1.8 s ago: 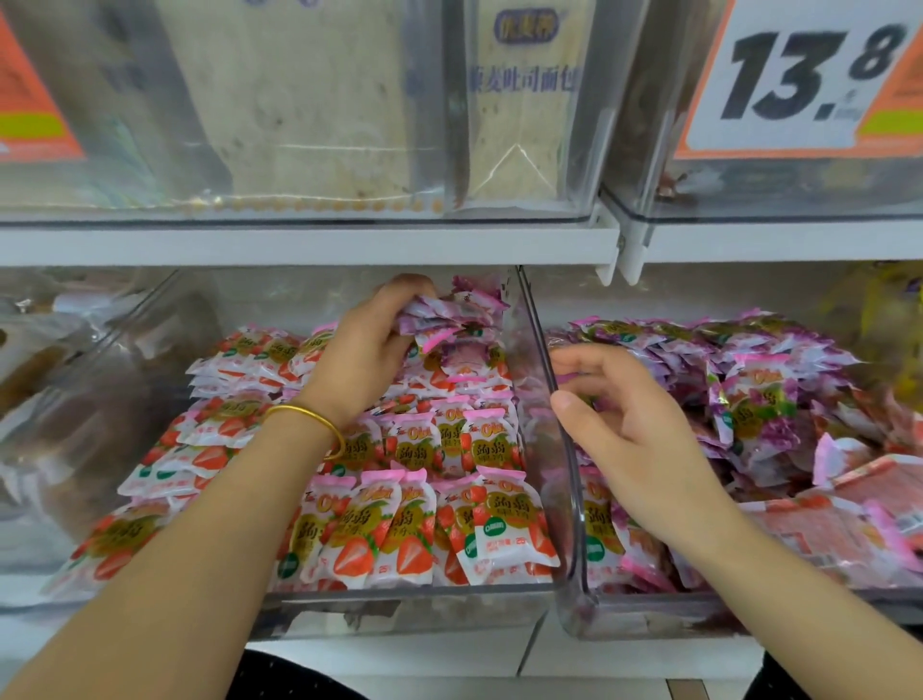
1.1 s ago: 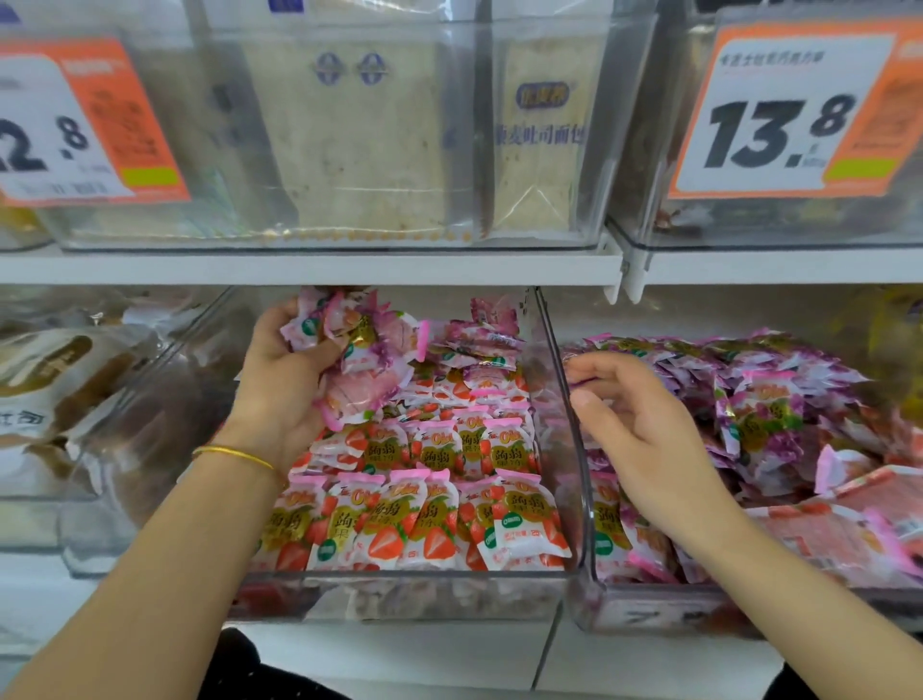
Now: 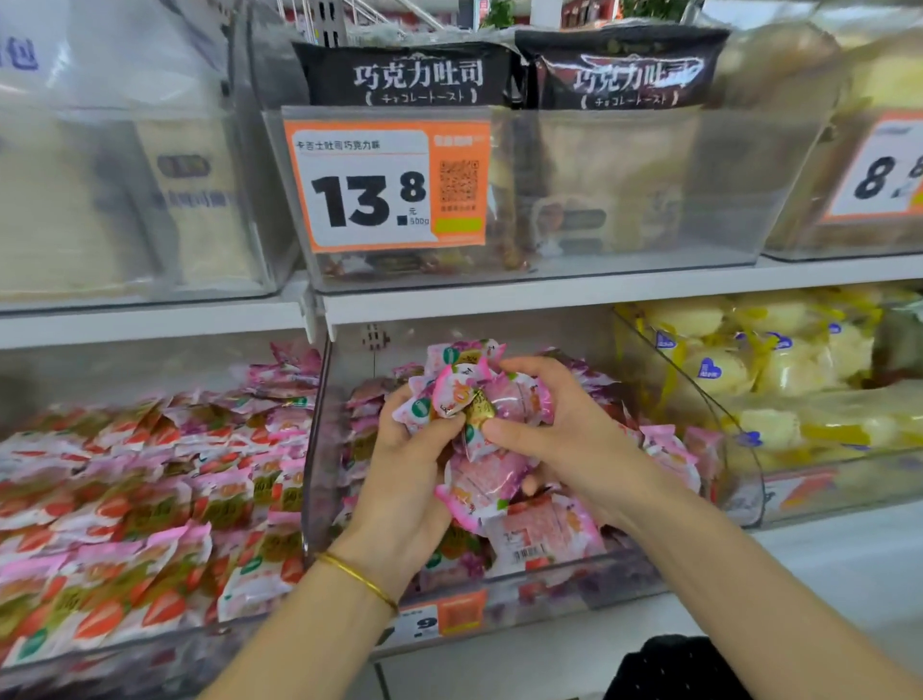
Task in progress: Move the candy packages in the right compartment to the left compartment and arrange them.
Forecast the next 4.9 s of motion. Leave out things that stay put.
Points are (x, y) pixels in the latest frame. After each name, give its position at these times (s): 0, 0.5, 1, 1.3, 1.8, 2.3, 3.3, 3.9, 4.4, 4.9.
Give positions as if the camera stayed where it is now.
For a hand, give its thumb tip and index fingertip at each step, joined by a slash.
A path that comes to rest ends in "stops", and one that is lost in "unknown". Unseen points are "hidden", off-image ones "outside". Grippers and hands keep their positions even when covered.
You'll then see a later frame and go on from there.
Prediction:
bunch of purple grape candy packets: (450, 387) (415, 392) (400, 397) (402, 389) (404, 381) (417, 374) (418, 380) (426, 381) (454, 384) (464, 388)
small bunch of pink candy packets: (493, 455) (478, 440) (482, 405) (517, 391) (490, 339) (535, 356) (519, 329) hidden hidden hidden
left hand: (463, 411)/(452, 369) (427, 411)/(415, 380) (419, 413)/(410, 398) (413, 403)/(398, 385) (415, 398)/(387, 376) (432, 388)/(399, 364) (434, 397)/(403, 375) (441, 395)/(414, 373) (452, 379)/(447, 368) (443, 380)/(434, 388)
right hand: (478, 425)/(490, 362) (469, 431)/(478, 389) (482, 387)/(497, 376) (519, 372)/(521, 371) (488, 332)/(483, 358) (538, 331)/(537, 337) (527, 325)/(525, 317) (532, 339)/(511, 317) (465, 395)/(457, 331) (482, 394)/(476, 329)

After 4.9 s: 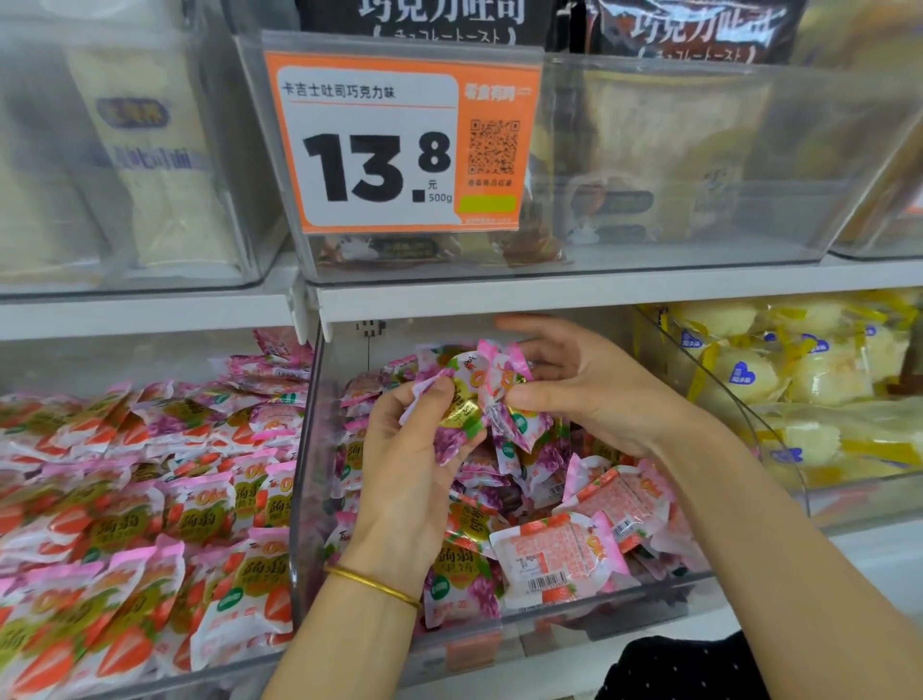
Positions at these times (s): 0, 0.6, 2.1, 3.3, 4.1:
bunch of purple grape candy packets: (476, 393) (486, 384) (446, 389) (514, 352) (483, 366)
left hand: (452, 383)/(442, 393) (484, 396)/(466, 390) (446, 381)/(433, 362) (488, 350)/(492, 349) (403, 384)/(415, 341)
right hand: (498, 402)/(490, 325) (511, 381)/(494, 325) (459, 405)/(463, 401) (566, 313)/(567, 329) (533, 337)/(538, 341)

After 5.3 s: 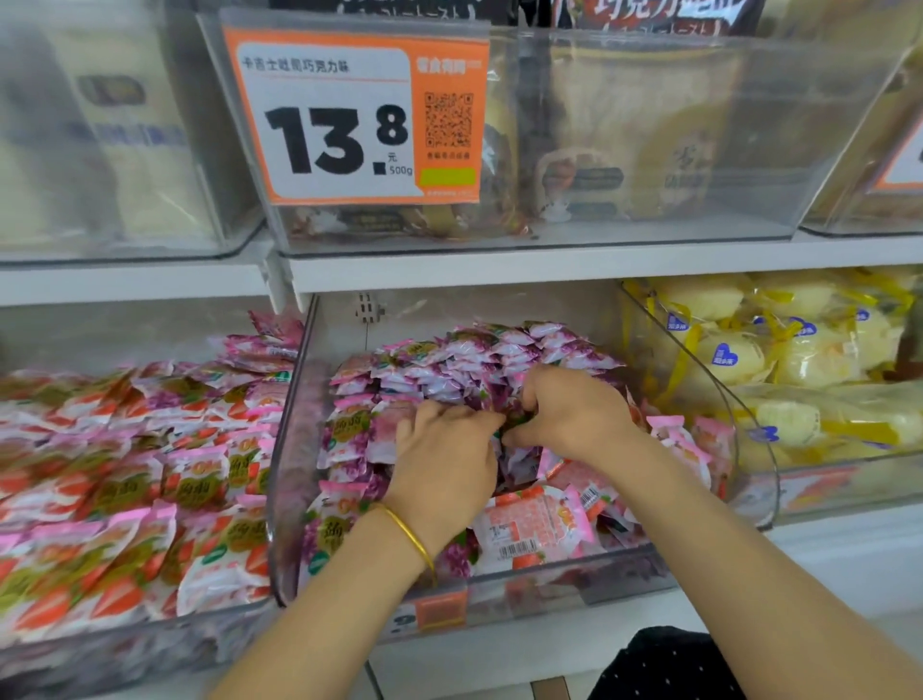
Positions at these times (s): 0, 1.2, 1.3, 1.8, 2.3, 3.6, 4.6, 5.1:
handful of purple candy packets: (505, 433) (455, 334) (455, 336) (444, 343) (458, 359) (458, 359) hidden hidden
strawberry candy packet with pink top: (440, 492) (440, 492) (440, 492) (440, 492) (440, 492) (461, 494) (462, 426) (471, 413)
red and white strawberry candy packet: hidden hidden hidden hidden hidden (526, 487) (531, 397) (481, 424)
left hand: (481, 425)/(508, 396) (411, 328)/(422, 319) (416, 335)/(424, 331) (415, 364)/(435, 330) (415, 399)/(434, 358) (467, 508)/(469, 458) (485, 427)/(487, 411) (497, 414)/(507, 402)
right hand: (500, 436)/(534, 413) (485, 299)/(490, 313) (478, 299)/(495, 317) (465, 307)/(493, 324) (471, 398)/(465, 384) (509, 515)/(538, 486) (561, 423)/(537, 395) (613, 403)/(581, 386)

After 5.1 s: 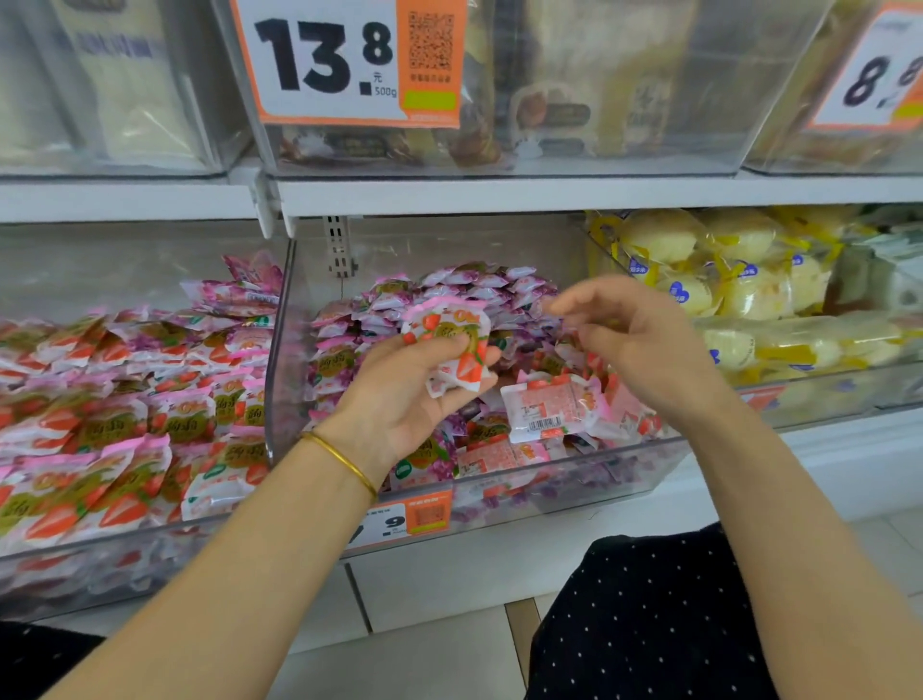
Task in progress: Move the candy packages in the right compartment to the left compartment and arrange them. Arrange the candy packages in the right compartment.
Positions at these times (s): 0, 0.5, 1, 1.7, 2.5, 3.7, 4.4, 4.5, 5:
strawberry candy packet with pink top: (450, 343) (445, 340) (451, 341) (447, 340) (26, 334) hidden hidden hidden hidden
red and white strawberry candy packet: (459, 354) (454, 351) (462, 351) (479, 362) (78, 362) hidden hidden hidden hidden
strawberry candy packet with barcode: (551, 406) (536, 401) (543, 310) (524, 355) (135, 341) (227, 392) (227, 396) hidden hidden
left hand: (474, 343)/(483, 334) (469, 339)/(468, 332) (476, 335)/(467, 325) (483, 335)/(497, 340) (51, 337)/(76, 332) (175, 425)/(190, 421) (174, 356)/(205, 334) (225, 345)/(256, 321) (559, 388)/(553, 344)
right hand: (577, 331)/(549, 313) (535, 428)/(531, 364) (532, 303)/(535, 304) (519, 356)/(519, 332) (96, 328)/(126, 287) (238, 360)/(222, 342) (288, 332)/(233, 327) (407, 335)/(359, 329) (582, 428)/(562, 362)

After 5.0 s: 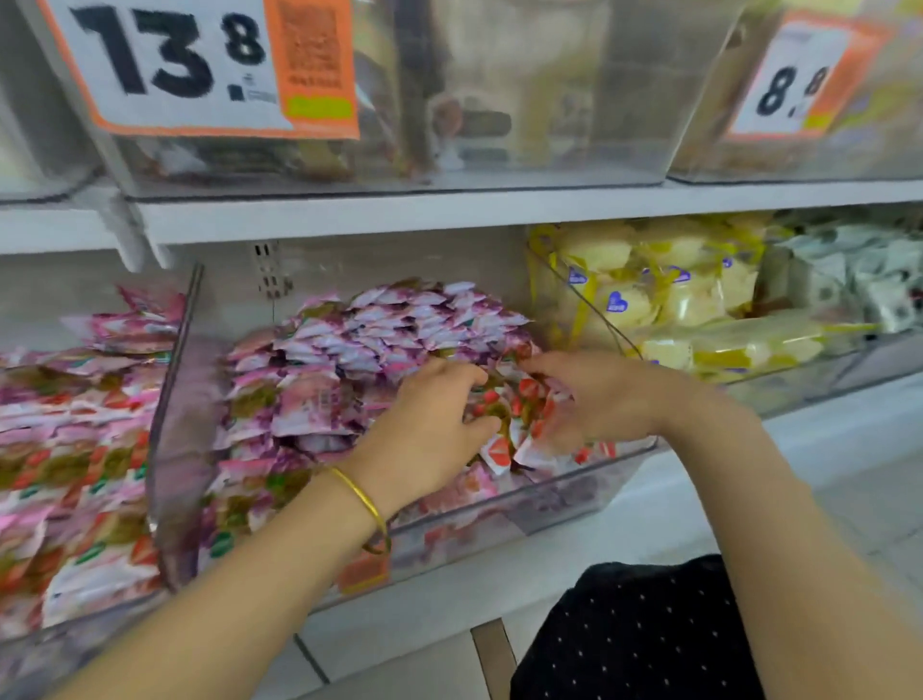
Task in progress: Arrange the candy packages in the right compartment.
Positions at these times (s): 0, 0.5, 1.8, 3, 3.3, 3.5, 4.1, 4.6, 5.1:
bunch of strawberry candy packets: (537, 419) (544, 429) outside outside outside outside outside outside outside
strawberry candy packet with gold label: (495, 426) (494, 423) outside outside outside outside stops
left hand: (500, 412)/(493, 363) (507, 401)/(491, 361) outside outside/(29, 494) (5, 551)/(55, 499) (14, 554)/(34, 500) outside outside outside
right hand: (528, 454)/(504, 381) (538, 460)/(538, 400) outside/(32, 403) outside outside outside outside outside outside

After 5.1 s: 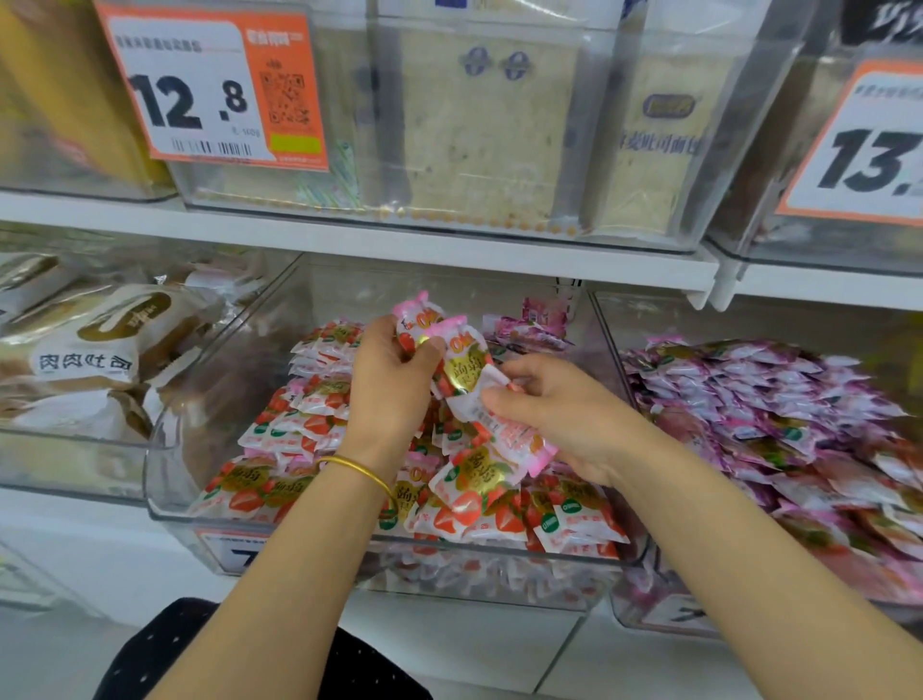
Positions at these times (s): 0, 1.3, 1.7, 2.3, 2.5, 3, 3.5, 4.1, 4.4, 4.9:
bunch of strawberry candy packets: (483, 397) (553, 376) (558, 431) (534, 431) (522, 429) (522, 429) hidden hidden hidden hidden
left hand: (437, 332)/(432, 336) (520, 448)/(549, 424) (520, 434)/(526, 410) (471, 431)/(480, 401) (466, 471)/(485, 457) (481, 495)/(476, 462) (472, 445)/(484, 396) (488, 450)/(491, 405) (538, 417)/(525, 382) (877, 469)/(893, 453)
right hand: (474, 395)/(477, 379) (564, 362)/(539, 344) (542, 391)/(554, 398) (543, 407)/(538, 401) (548, 397)/(532, 394) (474, 519)/(478, 456) (498, 448)/(495, 409) (509, 432)/(505, 403) (589, 412)/(548, 379) outside

